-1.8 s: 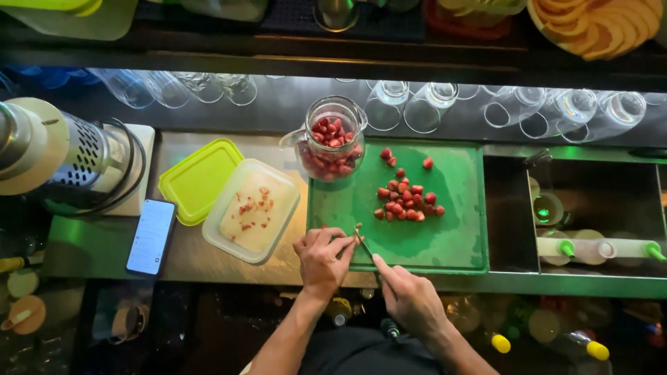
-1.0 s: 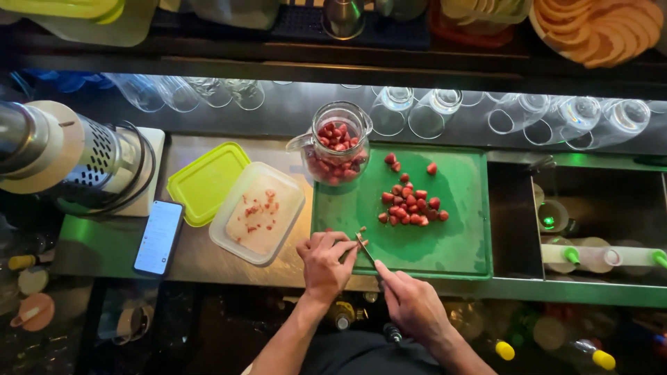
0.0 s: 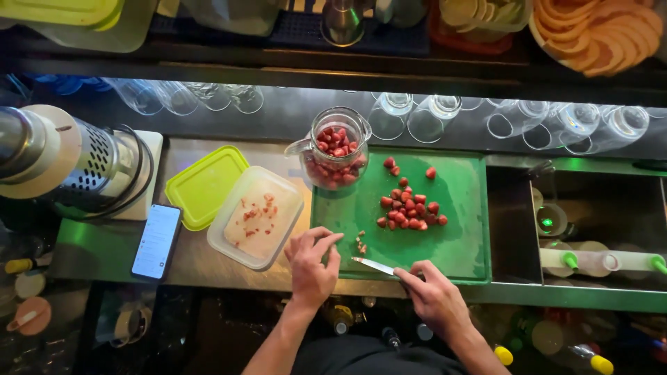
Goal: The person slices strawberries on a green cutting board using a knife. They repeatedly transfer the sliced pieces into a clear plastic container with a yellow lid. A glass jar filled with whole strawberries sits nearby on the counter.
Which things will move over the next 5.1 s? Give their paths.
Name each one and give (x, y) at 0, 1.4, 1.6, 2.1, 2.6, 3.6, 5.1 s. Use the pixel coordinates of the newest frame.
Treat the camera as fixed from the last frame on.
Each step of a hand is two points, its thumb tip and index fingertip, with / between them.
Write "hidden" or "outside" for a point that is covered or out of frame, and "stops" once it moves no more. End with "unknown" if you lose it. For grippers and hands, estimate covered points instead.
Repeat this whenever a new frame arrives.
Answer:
small knife with dark handle: (390, 271) (328, 231) (373, 254) (389, 240) (380, 244) (453, 272) (389, 264)
small red strawberry: hidden (328, 263) (328, 263) hidden hidden hidden (353, 255)
left hand: (332, 249)/(342, 237) (258, 244)/(249, 217) (284, 246)/(273, 224) (354, 227)/(373, 210) (344, 234)/(359, 227) (355, 242)/(358, 235) (357, 258)/(356, 253)
right hand: (404, 284)/(396, 270) (351, 243)/(335, 230) (389, 271)/(380, 254) (405, 257)/(394, 240) (399, 261)/(386, 243) (471, 285)/(461, 272) (409, 280)/(389, 261)

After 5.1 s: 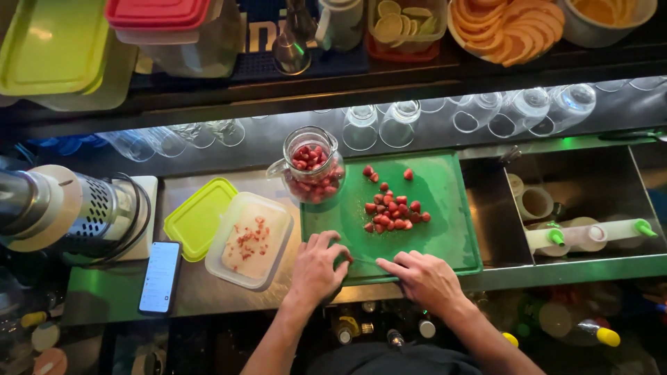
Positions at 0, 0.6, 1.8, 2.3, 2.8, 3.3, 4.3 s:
right hand: (401, 278)/(379, 262) (406, 272)/(386, 261) (400, 271)/(375, 261) (418, 274)/(387, 263) (394, 276)/(368, 261) (405, 273)/(380, 264) (403, 288)/(391, 266)

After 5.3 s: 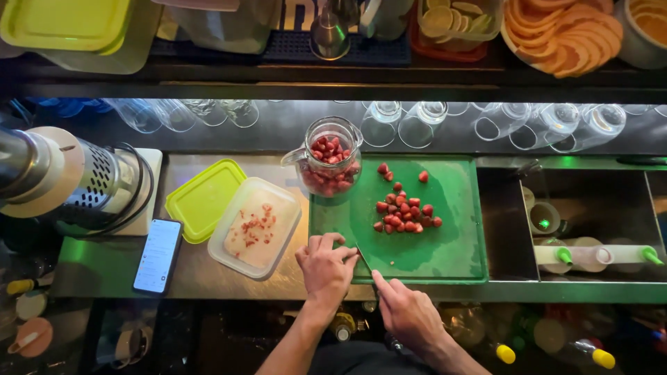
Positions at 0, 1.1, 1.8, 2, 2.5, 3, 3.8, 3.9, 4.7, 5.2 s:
small knife with dark handle: (370, 270) (369, 270) (366, 268) (366, 268) (369, 270) (365, 269) (386, 263) (382, 257) (291, 229) (286, 227)
small red strawberry: (354, 256) (355, 255) (352, 257) (353, 256) (355, 258) (352, 257) (361, 260) (357, 255) (260, 226) hidden
left hand: (358, 256)/(356, 253) (357, 259)/(351, 255) (356, 259)/(350, 256) (357, 259)/(350, 257) (352, 259)/(349, 258) (353, 257)/(350, 256) (356, 256)/(354, 250) (349, 251)/(351, 245) (250, 248)/(273, 225) (261, 249)/(287, 222)
right hand: (381, 299)/(374, 271) (380, 294)/(372, 272) (378, 292)/(369, 270) (379, 291)/(369, 270) (385, 298)/(375, 274) (376, 293)/(368, 273) (414, 275)/(390, 261) (405, 268)/(385, 255) (303, 229)/(298, 233) (300, 229)/(303, 229)

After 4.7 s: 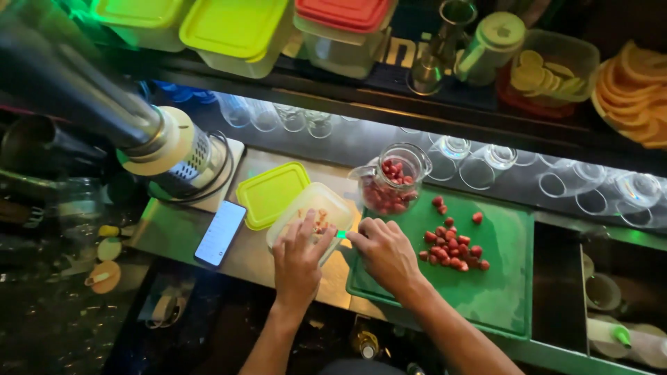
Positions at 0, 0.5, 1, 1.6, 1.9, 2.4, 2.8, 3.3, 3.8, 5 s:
small knife with dark handle: (347, 235) (342, 232) (346, 244) (370, 245) (451, 310) (436, 285) (417, 271) (409, 260) (413, 266) (438, 285)
left hand: (309, 244)/(333, 228) (316, 247)/(346, 228) (310, 240)/(289, 220) (302, 248)/(304, 236) (347, 271)/(352, 257) (380, 265)/(388, 255) (381, 266)/(386, 251) (370, 257)/(367, 237) (377, 247)/(380, 230) (323, 241)/(336, 227)
right hand: (358, 238)/(352, 241) (355, 237)/(357, 238) (356, 247)/(349, 240) (380, 258)/(377, 250) (465, 323)/(457, 311) (451, 297)/(440, 285) (432, 285)/(421, 271) (424, 271)/(414, 262) (424, 277)/(417, 267) (450, 298)/(445, 289)

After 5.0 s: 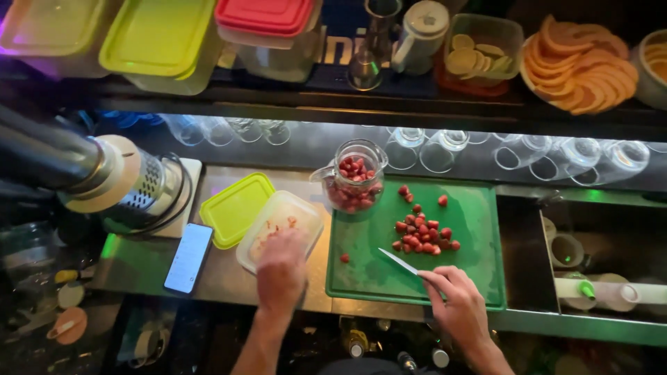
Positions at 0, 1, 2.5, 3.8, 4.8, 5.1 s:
small knife with dark handle: (413, 271) (421, 284) (405, 284) (424, 297) (404, 278) (404, 273)
small red strawberry: (345, 258) hidden (376, 268) stops
left hand: (294, 247)/(305, 231) (375, 276)/(380, 252) (375, 273)/(375, 270) (374, 273)/(371, 267) (377, 269)/(374, 251) (373, 265)/(374, 252)
right hand: (426, 282)/(420, 274) (439, 303)/(426, 282) (421, 304)/(408, 284) (447, 319)/(430, 295) (421, 292)/(408, 275) (424, 290)/(408, 275)

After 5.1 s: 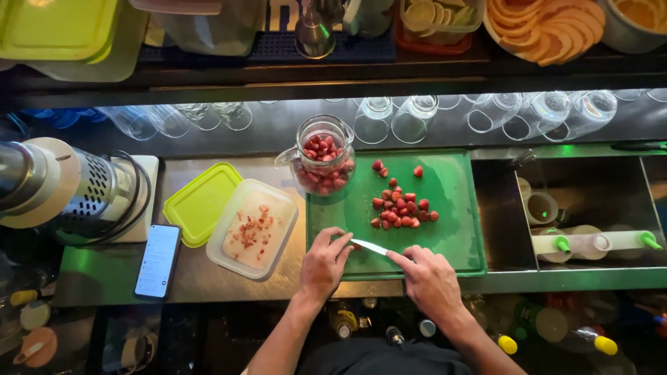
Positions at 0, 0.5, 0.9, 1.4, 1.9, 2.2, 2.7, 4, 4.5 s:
small knife with dark handle: (384, 251) (388, 254) (386, 254) (388, 251) (393, 268) (379, 270) (375, 269) (371, 260) (370, 253)
right hand: (405, 266)/(388, 252) (416, 267)/(392, 253) (401, 265)/(391, 253) (401, 263)/(393, 252) (402, 287)/(396, 268) (387, 291)/(382, 267) (383, 290)/(379, 265) (380, 288)/(375, 260) (379, 280)/(375, 253)

